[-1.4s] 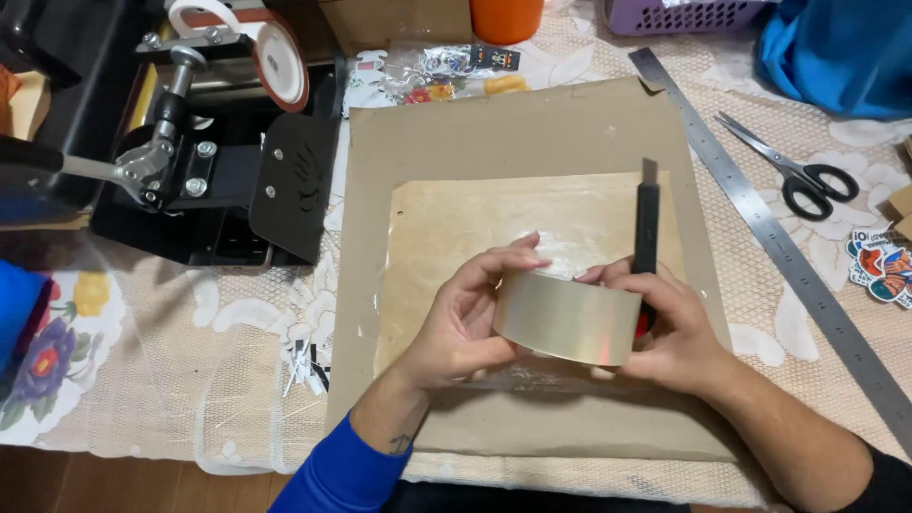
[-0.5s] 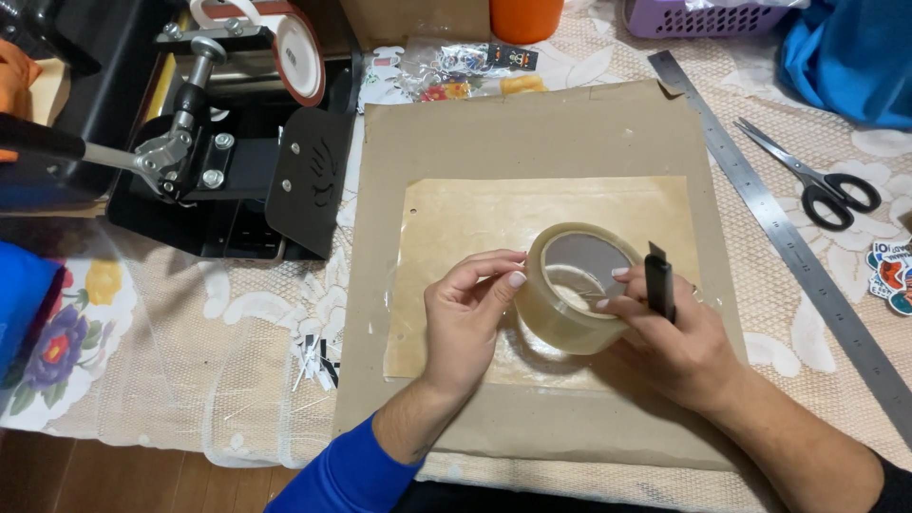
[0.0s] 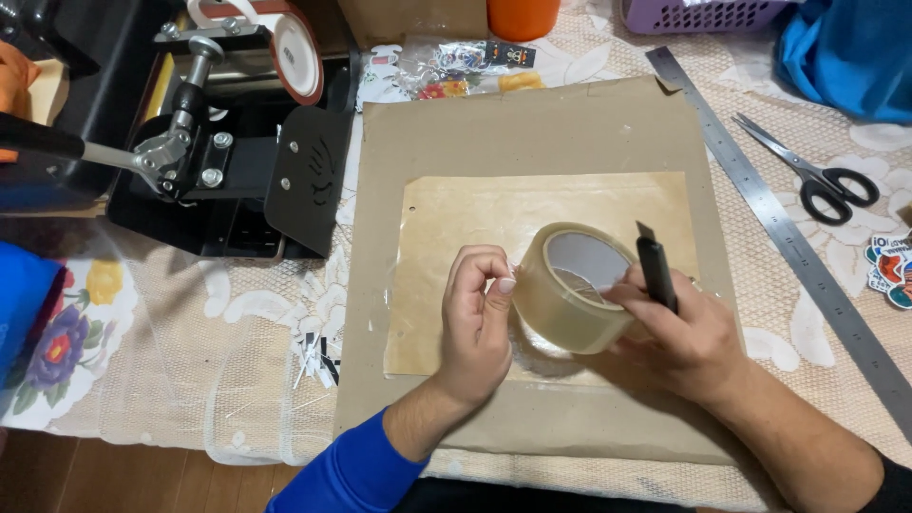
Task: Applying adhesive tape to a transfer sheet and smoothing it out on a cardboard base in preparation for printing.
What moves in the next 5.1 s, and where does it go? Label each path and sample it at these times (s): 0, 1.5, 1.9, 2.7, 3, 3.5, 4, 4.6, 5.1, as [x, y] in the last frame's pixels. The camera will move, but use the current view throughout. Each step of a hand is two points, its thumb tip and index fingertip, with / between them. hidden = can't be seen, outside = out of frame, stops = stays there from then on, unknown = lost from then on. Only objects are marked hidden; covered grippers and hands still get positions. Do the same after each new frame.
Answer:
roll of clear packing tape: [574, 286] [582, 287] [624, 254] [830, 228] [804, 226] [823, 230] [787, 235] [773, 237] [779, 238]
black utility knife with red slider: [656, 268] [656, 267] [711, 244] outside outside outside [897, 180] [870, 190] [844, 195]
left hand: [502, 270]/[507, 283] [523, 269]/[521, 274] [495, 269]/[496, 275] [376, 243]/[373, 242] [352, 236]/[353, 238] [381, 235]/[376, 231] [396, 245]/[343, 198] [392, 241]/[390, 242] [394, 240]/[390, 242]
right hand: [601, 330]/[606, 297] [628, 307]/[622, 296] [679, 282]/[660, 245] [859, 188]/outside [870, 202]/[874, 165] [869, 237]/[881, 183] [842, 221]/[823, 198] [811, 210]/[805, 195] [814, 196]/[821, 196]

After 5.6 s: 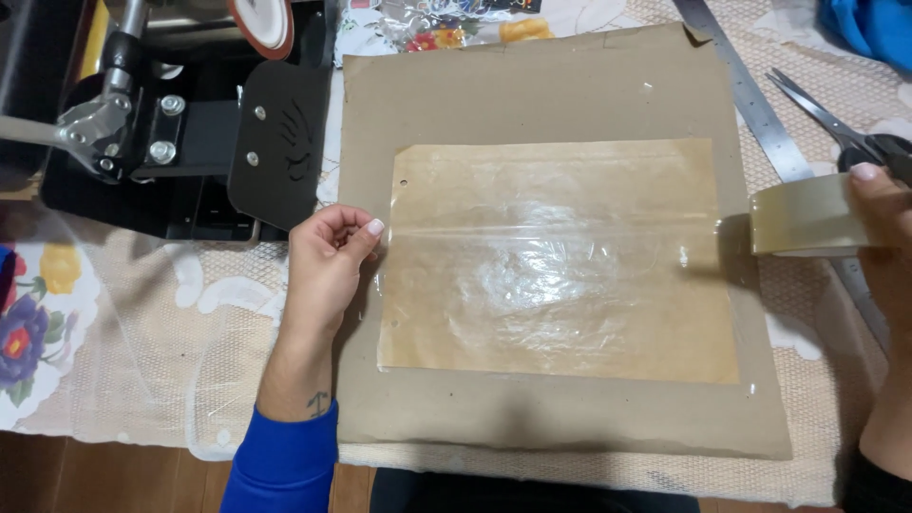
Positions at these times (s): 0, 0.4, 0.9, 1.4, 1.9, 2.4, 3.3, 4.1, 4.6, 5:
roll of clear packing tape: [815, 215] [802, 212] [778, 209] [775, 207] [769, 207] [765, 207] [756, 210] [742, 210] [743, 212] [749, 213]
black utility knife with red slider: [872, 172] [849, 177] [791, 164] [784, 159] [771, 158] [769, 158] [762, 160] [735, 163] stops
left hand: [379, 223]/[378, 227] [393, 224]/[381, 212] [390, 223]/[365, 202] [389, 222]/[364, 200] [389, 221]/[363, 200] [393, 221]/[367, 201] [390, 221]/[366, 198] [393, 223]/[370, 197] [380, 230]/[371, 181] [441, 250]/[363, 185]
right hand: [859, 172]/[859, 165] [850, 167]/[854, 201] [795, 164]/[834, 210] [797, 155]/[819, 200] [807, 152]/[799, 183] [792, 159]/[787, 182] [799, 179]/[784, 185] [755, 166]/[776, 188] stops

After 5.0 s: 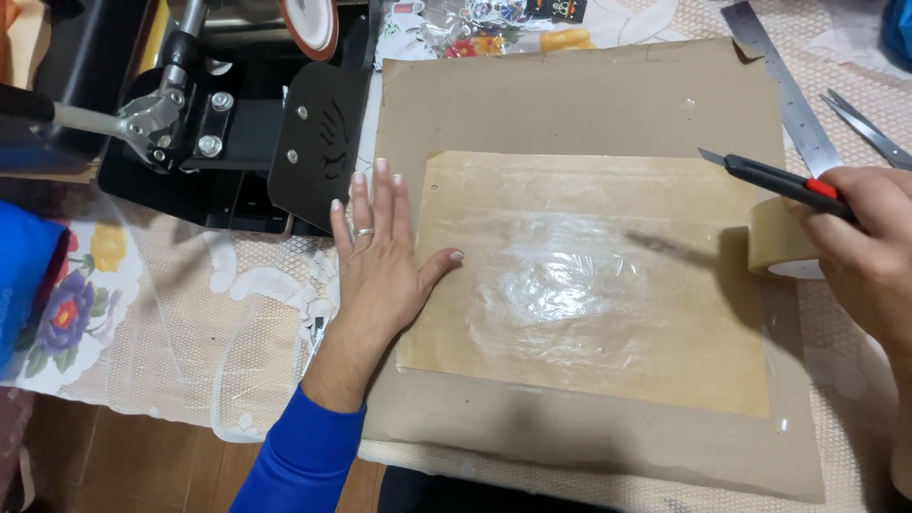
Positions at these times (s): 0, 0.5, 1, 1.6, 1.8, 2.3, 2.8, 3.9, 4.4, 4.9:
roll of clear packing tape: [788, 238] [793, 241] [797, 238] [851, 230] [891, 232] [867, 236] [897, 234] [884, 235] stops
black utility knife with red slider: [784, 184] [759, 181] [772, 172] outside outside outside outside [786, 300] [775, 262] [777, 268]
left hand: [464, 253]/[393, 184] [604, 309]/[526, 209] [781, 345]/[710, 225] [785, 342]/[731, 227] [786, 343]/[732, 228] [810, 370]/[768, 242] [763, 356]/[771, 266] [720, 342]/[751, 289] [716, 336]/[749, 282] [714, 334]/[744, 282]
right hand: [798, 192]/[815, 213] [808, 183]/[815, 221] [823, 180]/[822, 195] [905, 251]/outside outside outside outside [780, 376]/[795, 327] [768, 324]/[780, 284] [776, 346]/[780, 305]

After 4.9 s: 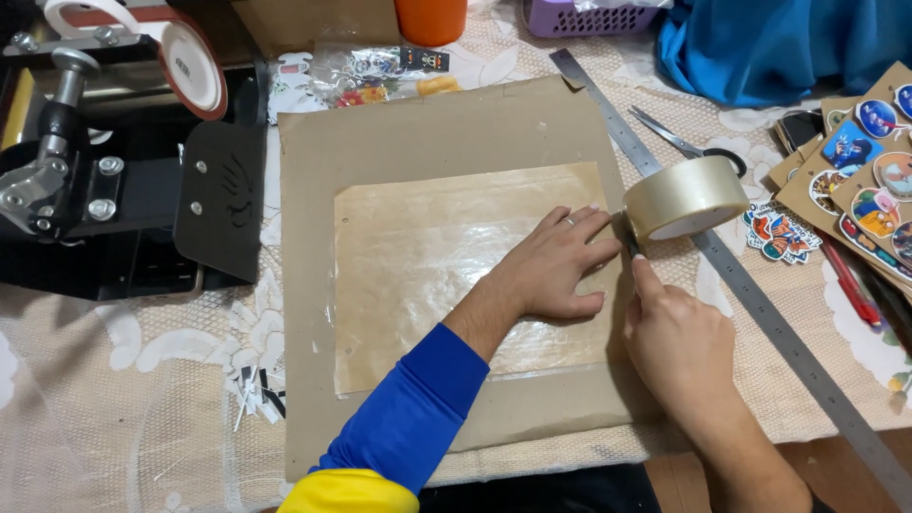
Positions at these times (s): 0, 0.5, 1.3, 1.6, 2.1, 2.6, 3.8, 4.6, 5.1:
roll of clear packing tape: [684, 198] [684, 198] [728, 208] [708, 228] [672, 242] [804, 210] [661, 175] [647, 173] [637, 175]
black utility knife with red slider: [628, 238] [821, 187] [822, 117] [828, 121] [817, 144] hidden [702, 110] [666, 106] [648, 108]
left hand: [601, 301]/[613, 256] [603, 299]/[613, 257] [605, 228]/[613, 220] [604, 230]/[624, 234] [582, 246]/[581, 247] [342, 246]/[339, 241] [315, 218]/[312, 224] [325, 221]/[322, 227] [326, 223]/[322, 230]
right hand: [642, 298]/[638, 267] [773, 267]/[760, 205] [763, 189]/[758, 158] [739, 205]/[742, 163] [708, 217]/[736, 172] [811, 197]/[869, 162] [711, 168]/[692, 136] [673, 130]/[679, 130] [652, 124]/[671, 140]

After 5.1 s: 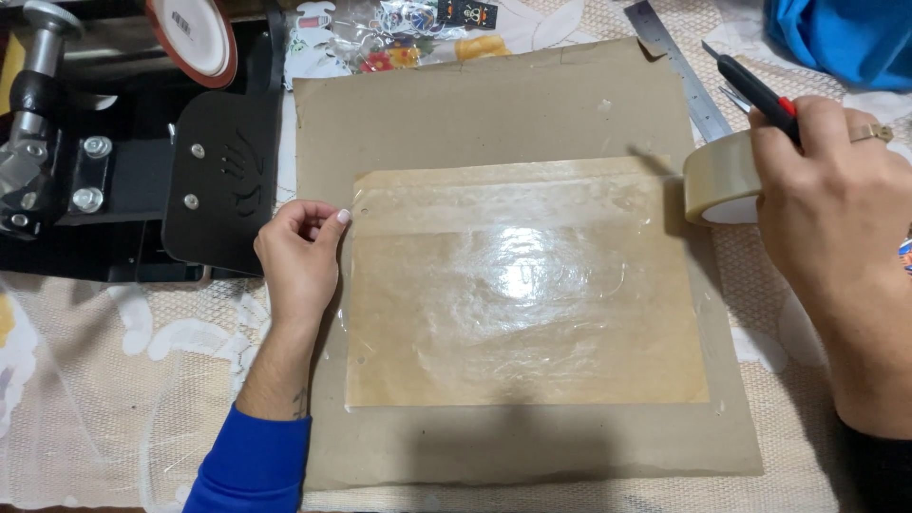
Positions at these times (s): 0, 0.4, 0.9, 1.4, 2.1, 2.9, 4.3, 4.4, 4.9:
roll of clear packing tape: [725, 180] [720, 179] [713, 179] [711, 177] [715, 178] [715, 180] [788, 176] stops
black utility knife with red slider: [755, 93] [743, 92] [730, 89] [737, 85] [735, 85] [725, 87] outside outside [715, 268]
left hand: [343, 212]/[339, 219] [345, 212]/[341, 220] [345, 213]/[342, 221] [345, 215]/[343, 225] [480, 268]/[409, 189] [718, 277]/[663, 168] [709, 294]/[699, 201] [684, 291]/[695, 223] [642, 261]/[672, 218]
right hand: [757, 115]/[781, 138] [750, 110]/[775, 148] [751, 109]/[768, 154] [752, 123]/[764, 138] [768, 131]/[758, 138] [766, 144]/[755, 157] [865, 242]/outside [872, 285]/[911, 192] [734, 330]/[733, 291]

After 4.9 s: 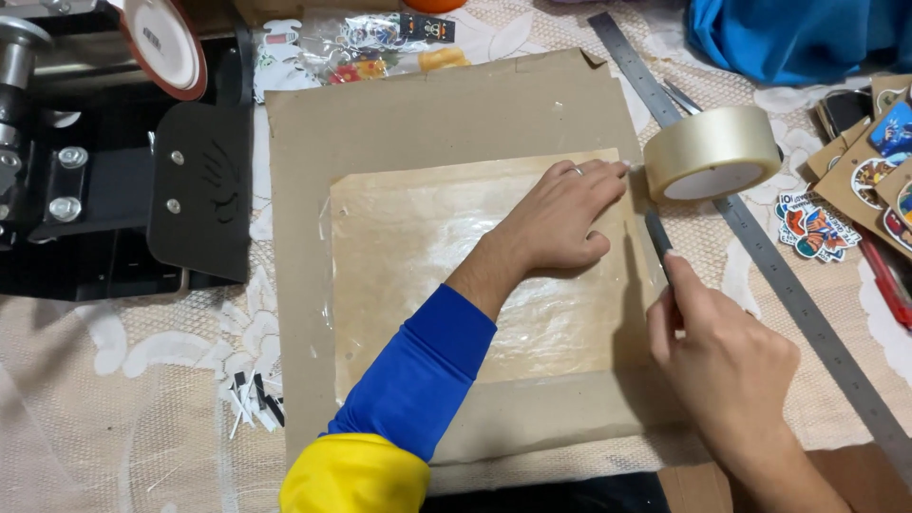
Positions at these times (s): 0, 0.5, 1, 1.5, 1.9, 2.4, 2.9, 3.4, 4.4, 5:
roll of clear packing tape: [711, 154] [711, 154] [711, 154] [711, 154] [701, 151] [774, 124] [740, 146] [728, 158] [715, 123] [705, 130]
black utility knife with red slider: [658, 239] [642, 192] [642, 197] [891, 182] [803, 68] [881, 100] [877, 96] [882, 108] [789, 23] [738, 37]
left hand: [598, 241]/[620, 202] [600, 242]/[609, 218] [601, 243]/[610, 216] [601, 242]/[614, 214] [608, 243]/[616, 210] [642, 214]/[644, 167] [647, 167]/[648, 158] [619, 156]/[610, 157] [323, 168]/[314, 176] [322, 167]/[314, 176]
right hand: [679, 292]/[675, 258] [650, 251]/[652, 209] [652, 258]/[653, 218] [831, 273]/[782, 214] [752, 164]/[757, 103] [805, 148]/[788, 125] [784, 135]/[801, 89] [766, 137]/[803, 110] [769, 122]/[766, 78] [759, 114]/[743, 78]

